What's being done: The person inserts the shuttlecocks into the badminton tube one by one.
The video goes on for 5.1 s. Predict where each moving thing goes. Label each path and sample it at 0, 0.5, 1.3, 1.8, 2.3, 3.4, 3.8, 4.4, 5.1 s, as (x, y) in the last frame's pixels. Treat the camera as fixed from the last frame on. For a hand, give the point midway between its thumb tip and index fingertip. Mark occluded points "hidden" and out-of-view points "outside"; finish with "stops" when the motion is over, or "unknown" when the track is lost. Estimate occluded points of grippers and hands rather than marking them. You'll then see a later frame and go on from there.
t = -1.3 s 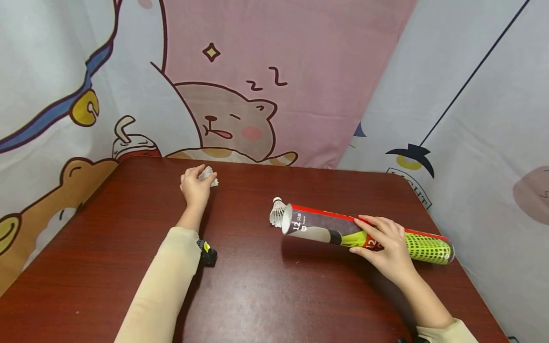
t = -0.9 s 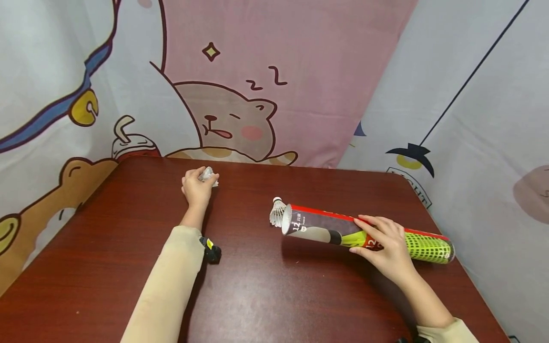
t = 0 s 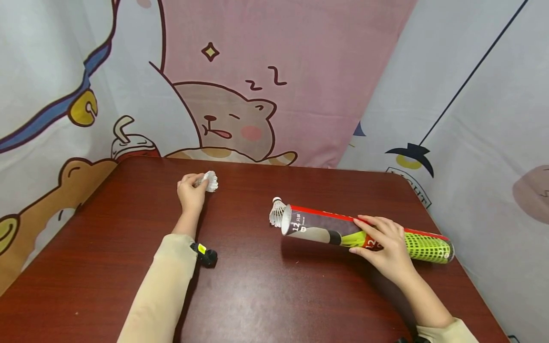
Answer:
white feather shuttlecock: (208, 181) (210, 182) (223, 178) (234, 183) (246, 191) (276, 218) (279, 220) (281, 222) hidden
left hand: (210, 176) (209, 175) (218, 171) (229, 176) (242, 183) (277, 209) (283, 212) (289, 218) (296, 221)

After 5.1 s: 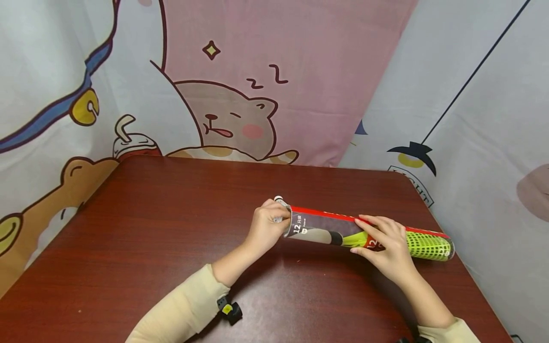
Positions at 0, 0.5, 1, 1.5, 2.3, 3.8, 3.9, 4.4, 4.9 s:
badminton tube: (368, 234) (369, 233) (373, 231) (380, 229) (387, 229) stops
white feather shuttlecock: (279, 201) (279, 201) (279, 201) (282, 211) (285, 210) (277, 199) (278, 198) (288, 200) (298, 210)
left hand: (297, 219) (298, 214) (285, 204) (282, 206) (285, 212) (268, 195) (268, 194) (278, 195) (290, 204)
right hand: (361, 237) (362, 236) (368, 233) (375, 230) (384, 230) stops

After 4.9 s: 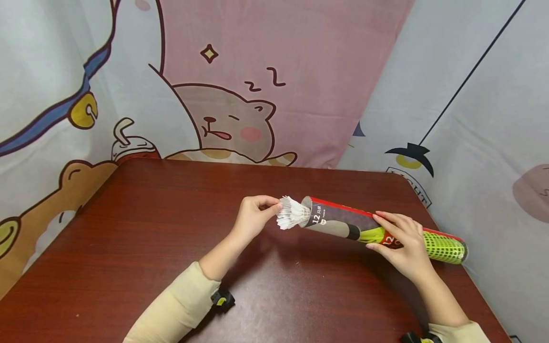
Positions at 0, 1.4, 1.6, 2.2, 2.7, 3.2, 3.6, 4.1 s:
badminton tube: (383, 231) (372, 233) (371, 233) (367, 234) (370, 231) stops
left hand: (287, 205) (298, 215) (299, 216) (300, 218) (289, 207) (262, 196) (248, 196) (240, 197)
right hand: (378, 233) (368, 237) (367, 237) (363, 238) (365, 233) (362, 225) (357, 220) (352, 221)

